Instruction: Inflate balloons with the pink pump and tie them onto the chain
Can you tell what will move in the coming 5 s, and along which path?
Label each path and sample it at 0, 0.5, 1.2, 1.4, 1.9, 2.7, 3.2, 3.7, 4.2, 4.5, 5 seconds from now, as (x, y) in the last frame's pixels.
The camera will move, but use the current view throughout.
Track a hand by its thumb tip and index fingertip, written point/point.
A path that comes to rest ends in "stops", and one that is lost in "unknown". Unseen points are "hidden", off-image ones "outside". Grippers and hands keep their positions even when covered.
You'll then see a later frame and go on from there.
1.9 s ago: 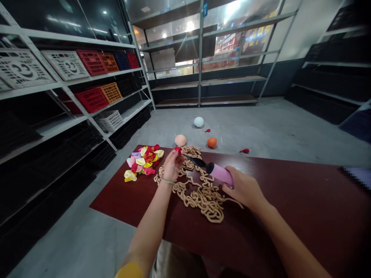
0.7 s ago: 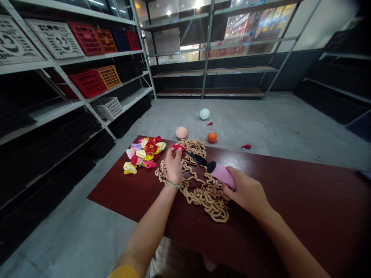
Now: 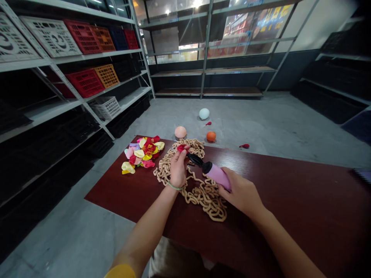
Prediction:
red balloon with gold print: (181, 148) (168, 154) (181, 129) (169, 131) (177, 127) (173, 131) (156, 131) (148, 114) (170, 125) (131, 113) (169, 122)
pink hand pump: (213, 171) (205, 172) (219, 168) (214, 170) (216, 171) (210, 172) (210, 173) (208, 173) (209, 171) (208, 174) (211, 172)
left hand: (186, 149)/(188, 148) (172, 147)/(178, 153) (195, 141)/(199, 147) (180, 137)/(185, 142) (191, 139)/(195, 147) (188, 143)/(193, 150) (170, 136)/(174, 143) (166, 130)/(169, 136) (185, 139)/(189, 147) (154, 125)/(158, 131) (182, 134)/(185, 142)
right hand: (221, 183)/(221, 170) (212, 184)/(211, 167) (221, 180)/(225, 162) (220, 181)/(221, 165) (219, 181)/(220, 166) (217, 183)/(217, 168) stops

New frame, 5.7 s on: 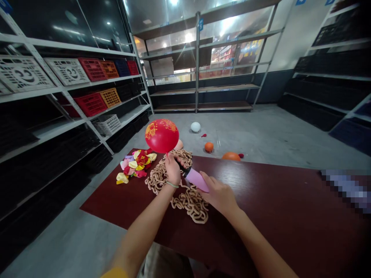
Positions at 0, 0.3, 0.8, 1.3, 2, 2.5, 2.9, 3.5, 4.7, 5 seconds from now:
red balloon with gold print: (162, 136) (135, 133) (163, 139) (131, 140) (127, 132) (164, 124) (131, 127) (122, 129) (168, 139) (120, 137)
left hand: (171, 151)/(175, 157) (149, 143)/(153, 149) (170, 154)/(175, 160) (149, 144)/(153, 150) (149, 138)/(153, 144) (166, 141)/(170, 148) (157, 137)/(162, 144) (151, 137)/(155, 143) (168, 154)/(172, 160) (151, 142)/(154, 148)

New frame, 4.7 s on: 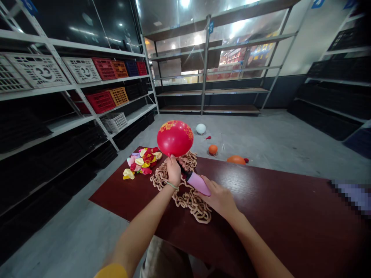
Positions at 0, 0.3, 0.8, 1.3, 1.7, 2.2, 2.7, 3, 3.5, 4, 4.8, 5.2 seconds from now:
red balloon with gold print: (175, 138) (130, 134) (183, 131) (148, 132) (160, 116) (171, 131) (132, 143) (176, 128) (138, 148) (140, 141) (144, 129) (170, 124)
left hand: (175, 153)/(178, 159) (158, 141)/(161, 147) (177, 147)/(179, 153) (174, 145)/(178, 151) (168, 135)/(172, 141) (178, 151)/(181, 157) (164, 142)/(168, 147) (178, 149)/(181, 155) (167, 145)/(171, 150) unknown

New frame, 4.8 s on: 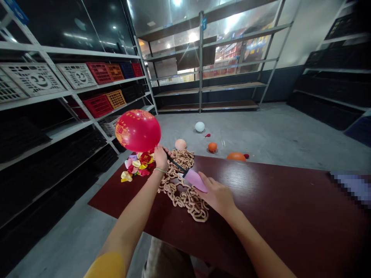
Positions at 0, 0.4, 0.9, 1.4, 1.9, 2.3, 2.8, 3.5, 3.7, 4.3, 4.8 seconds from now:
red balloon with gold print: (138, 131) (163, 124) (145, 135) (143, 128) (159, 127) (146, 126) (150, 124) (145, 120) (138, 118) (155, 126) (129, 132)
pink hand pump: (192, 178) (194, 178) (193, 176) (193, 177) (195, 176) (192, 177) (193, 178) (193, 176) (192, 178) (195, 175) (207, 170)
left hand: (161, 144)/(164, 148) (174, 151)/(177, 157) (160, 143)/(164, 147) (168, 146)/(170, 151) (175, 151)/(179, 156) (161, 141)/(164, 146) (165, 147)/(169, 152) (163, 146)/(167, 151) (154, 142)/(158, 147) (171, 151)/(175, 157) (156, 152)/(161, 156)
right hand: (199, 187)/(200, 173) (199, 188)/(201, 173) (199, 188)/(200, 173) (200, 188)/(200, 173) (200, 187)/(202, 173) (199, 188)/(199, 173) (199, 188)/(199, 173) (200, 188)/(200, 173) (200, 188)/(200, 173) (202, 186)/(204, 170) (216, 178)/(216, 166)

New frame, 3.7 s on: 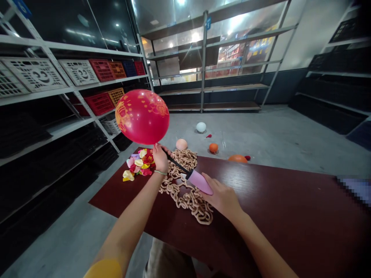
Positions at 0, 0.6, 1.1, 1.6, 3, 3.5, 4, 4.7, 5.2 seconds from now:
red balloon with gold print: (142, 117) (160, 126) (132, 131) hidden (190, 139) (203, 142) (223, 147) (204, 131) (157, 130)
pink hand pump: (197, 179) (201, 177) (213, 173) (204, 180) (198, 183) stops
left hand: (158, 142)/(161, 147) (175, 151)/(179, 157) (160, 152)/(165, 156) unknown
right hand: (204, 190)/(204, 174) (206, 187)/(208, 171) (221, 180)/(220, 168) (211, 186)/(207, 173) (195, 166)/(179, 159) (194, 164)/(184, 160) (200, 166)/(196, 162) (193, 160)/(175, 159) (194, 168)/(193, 170)

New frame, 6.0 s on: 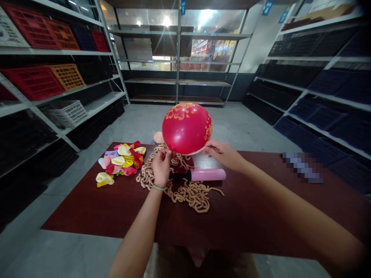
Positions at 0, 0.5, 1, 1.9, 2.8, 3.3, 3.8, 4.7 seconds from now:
red balloon with gold print: (187, 128) (186, 131) (194, 134) (201, 139) (188, 132) (175, 119) (174, 116) (202, 140)
tan rope chain: (174, 183) (179, 184) (177, 185) (174, 186) (174, 186) (174, 184) (174, 185) (189, 193)
left hand: (170, 151)/(171, 152) (179, 154)/(178, 156) (182, 157)/(183, 159) (181, 156)/(181, 156) (172, 151)/(171, 152) (172, 152)/(173, 153) (168, 150)/(169, 153) (202, 161)/(204, 161)
right hand: (206, 149)/(205, 151) (230, 136)/(229, 141) (180, 74)/(186, 83) (189, 145)/(189, 147) (188, 152)/(188, 154) (182, 149)/(178, 151) (182, 151)/(180, 153) (217, 132)/(212, 132)

